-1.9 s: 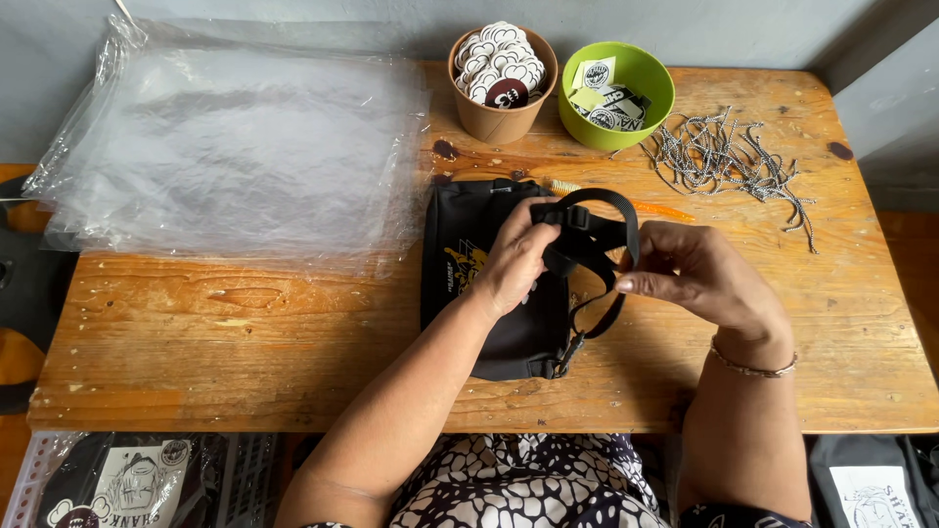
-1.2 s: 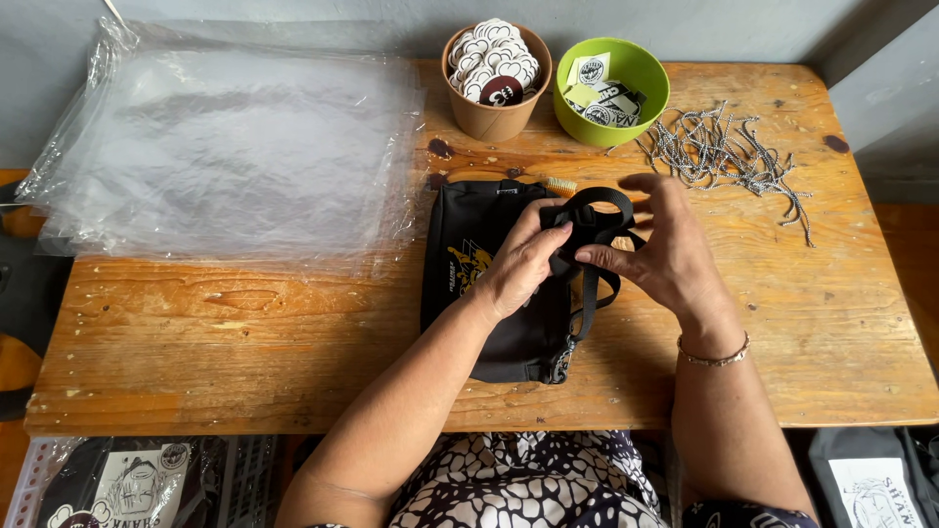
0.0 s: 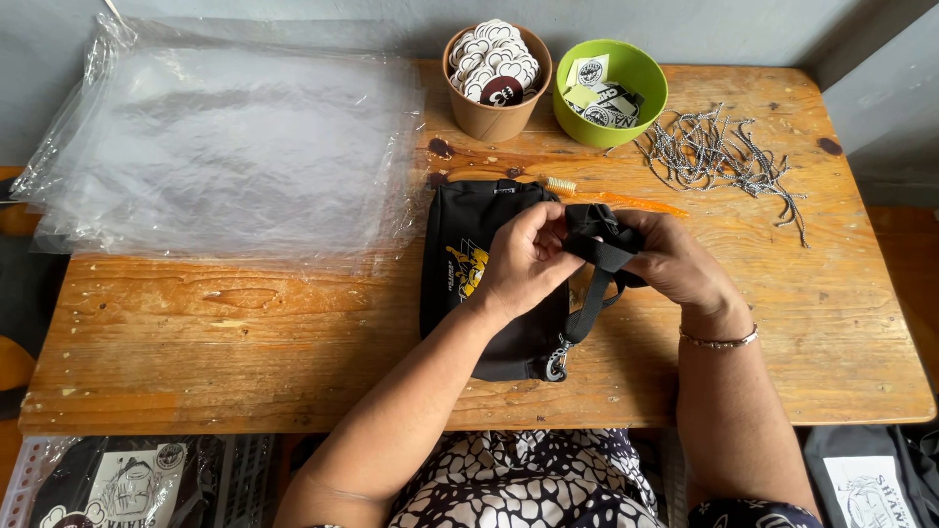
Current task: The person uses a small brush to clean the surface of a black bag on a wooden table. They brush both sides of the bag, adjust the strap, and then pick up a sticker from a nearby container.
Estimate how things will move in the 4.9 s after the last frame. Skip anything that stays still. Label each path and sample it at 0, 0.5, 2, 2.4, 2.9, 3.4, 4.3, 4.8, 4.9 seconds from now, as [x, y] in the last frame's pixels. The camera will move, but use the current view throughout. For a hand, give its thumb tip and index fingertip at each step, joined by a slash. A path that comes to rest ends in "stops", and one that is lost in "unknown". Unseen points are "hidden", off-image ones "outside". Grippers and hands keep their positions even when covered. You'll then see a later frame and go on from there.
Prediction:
left hand: [582, 255]/[576, 219] [576, 236]/[570, 199] [580, 270]/[535, 240] [555, 246]/[536, 256] [541, 229]/[527, 239] [526, 224]/[520, 235] [572, 237]/[557, 247] [501, 205]/[498, 186] [508, 204]/[502, 187]
right hand: [588, 259]/[592, 244] [583, 254]/[581, 238] [586, 237]/[597, 238] [586, 209]/[593, 222] [561, 233]/[589, 219] [594, 267]/[599, 242] [563, 242]/[561, 228] [540, 257]/[526, 226] [545, 271]/[521, 241]

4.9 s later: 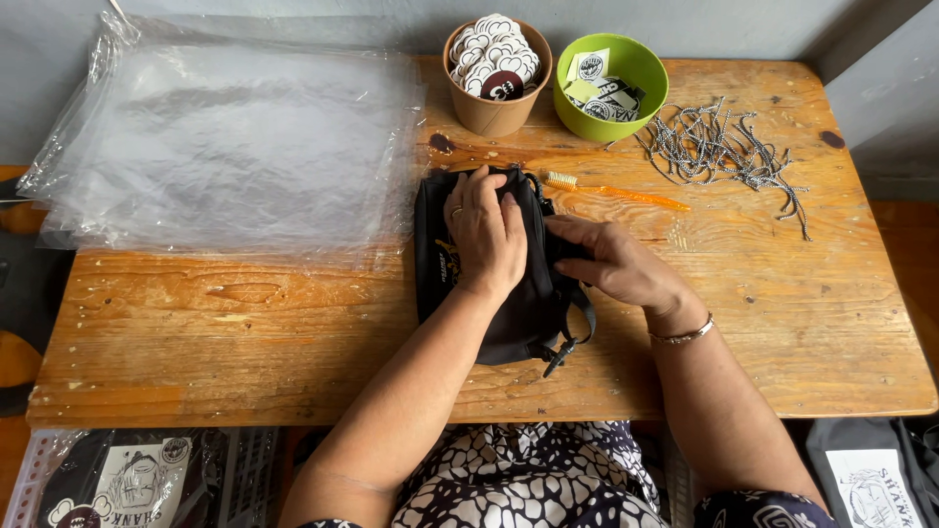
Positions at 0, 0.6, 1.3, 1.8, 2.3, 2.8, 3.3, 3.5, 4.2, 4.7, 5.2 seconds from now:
left hand: [509, 199]/[503, 181] [532, 198]/[512, 172] [528, 199]/[512, 174] [529, 199]/[506, 169] [524, 199]/[519, 169] [527, 199]/[519, 173] [532, 201]/[519, 172] [537, 202]/[521, 172] [532, 200]/[531, 167] [543, 198]/[536, 170] [547, 200]/[535, 178]
right hand: [546, 264]/[521, 234] [561, 257]/[549, 239] [549, 242]/[535, 237] [546, 216]/[512, 227] [527, 287]/[508, 275] [555, 260]/[573, 234] [555, 272]/[551, 257] [535, 270]/[529, 265] [515, 315]/[512, 307] [538, 316]/[540, 324] [523, 305]/[531, 294]

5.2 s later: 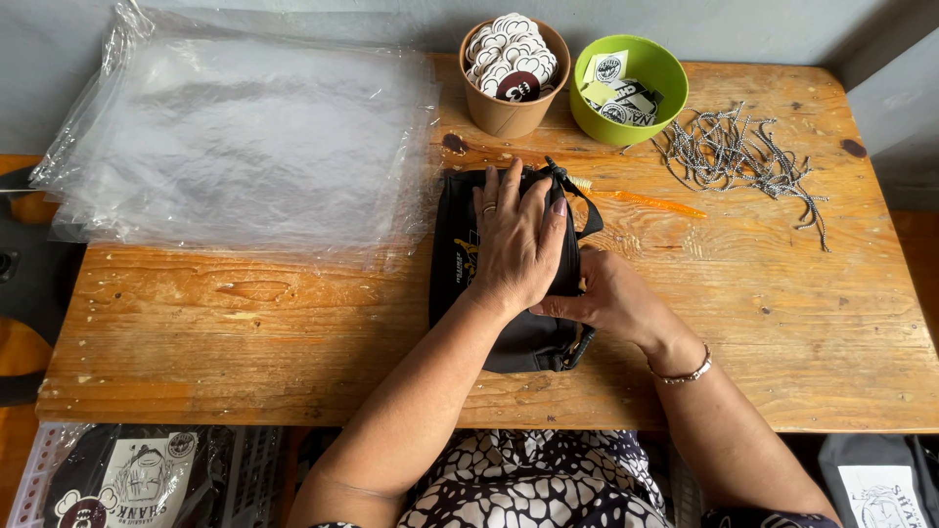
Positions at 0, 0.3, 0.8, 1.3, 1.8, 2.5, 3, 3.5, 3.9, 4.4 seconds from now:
left hand: [562, 205]/[549, 181] [561, 204]/[551, 182] [563, 207]/[553, 184] [553, 202]/[543, 177] [568, 212]/[545, 177] [567, 216]/[552, 181] [565, 239]/[550, 227] [571, 250]/[545, 230] [555, 254]/[544, 231] [549, 243]/[534, 238]
right hand: [534, 310]/[542, 298] [539, 309]/[552, 299] [547, 318]/[550, 314] [588, 248]/[586, 251] [579, 245]/[570, 247] [564, 292]/[549, 281] [570, 277]/[575, 274] [559, 207]/[571, 191] [581, 235]/[583, 202] [568, 243]/[570, 226]

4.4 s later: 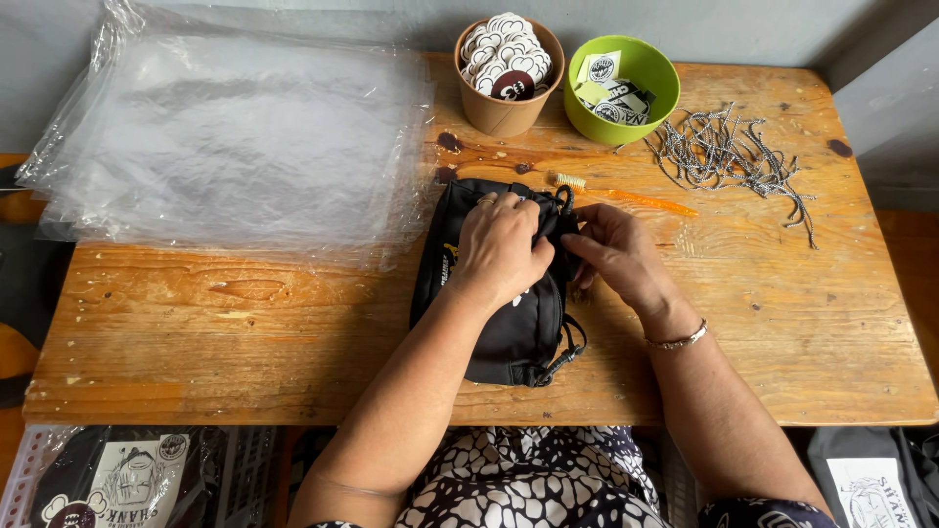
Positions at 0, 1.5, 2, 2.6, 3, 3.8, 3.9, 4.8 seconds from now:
left hand: [544, 241]/[528, 237] [556, 213]/[539, 212] [550, 215]/[519, 190] [548, 231]/[538, 204] [551, 238]/[550, 211] [560, 238]/[550, 211] [559, 234]/[546, 209] [536, 202]/[520, 196]
right hand: [563, 241]/[563, 224] [569, 224]/[566, 212] [552, 236]/[535, 210] [566, 218]/[561, 210] [558, 230]/[559, 210] [583, 230]/[578, 231] [585, 246]/[575, 247] [527, 265]/[530, 231]

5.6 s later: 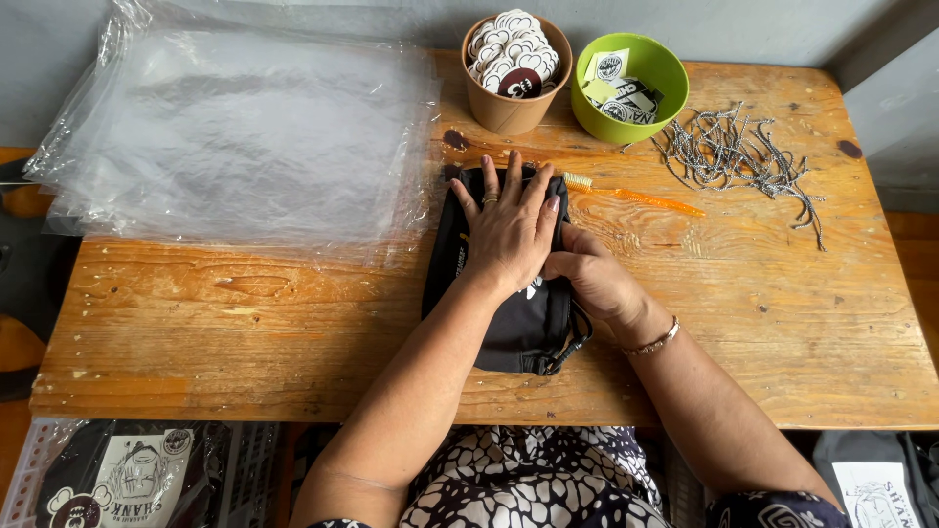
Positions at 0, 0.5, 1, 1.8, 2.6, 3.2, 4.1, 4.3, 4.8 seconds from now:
black printed pouch bag with strap: [500, 271] [504, 274] [503, 273] [527, 265] [555, 266] [565, 293] [568, 306] [562, 285] [559, 278]
orange toothbrush: [632, 197] [632, 197] [632, 197] [632, 197] [632, 197] [632, 197] [632, 197] [636, 194] [645, 164]
left hand: [558, 200]/[550, 167] [563, 206]/[554, 171] [557, 212]/[553, 167] [551, 259]/[543, 162] [533, 216]/[515, 208] [546, 228]/[532, 220] [527, 236]/[525, 228] [513, 224]/[507, 216] [511, 216]/[498, 206]
right hand: [533, 274]/[522, 243] [549, 266]/[536, 234] [570, 251]/[560, 246] [582, 236]/[592, 223] [601, 226]/[615, 174] [618, 267]/[615, 258] [599, 262]/[601, 248] [592, 236]/[598, 209] [519, 269]/[550, 210]

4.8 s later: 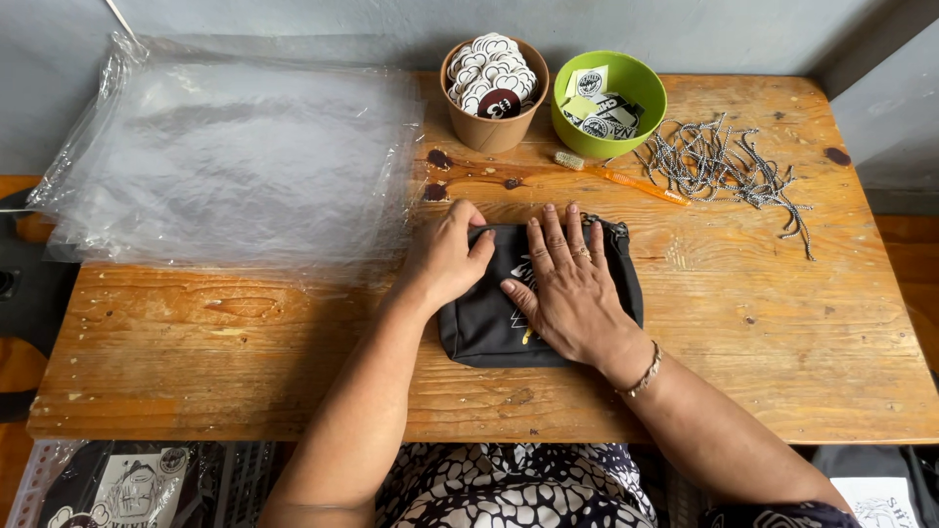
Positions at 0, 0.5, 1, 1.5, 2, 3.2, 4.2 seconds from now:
black printed pouch bag with strap: [540, 293] [548, 287] [547, 287] [545, 286] [542, 286] [540, 284] [523, 280]
left hand: [492, 233]/[480, 223] [511, 253]/[501, 205] [507, 249]/[482, 211] [478, 246]/[451, 186] [571, 271]/[528, 215] [567, 286]/[523, 220] [570, 300]/[551, 242]
right hand: [498, 286]/[529, 226] [514, 273]/[541, 208] [512, 276]/[543, 209] [511, 273]/[547, 212] [524, 275]/[536, 216] [519, 276]/[531, 218] [588, 218]/[594, 212]

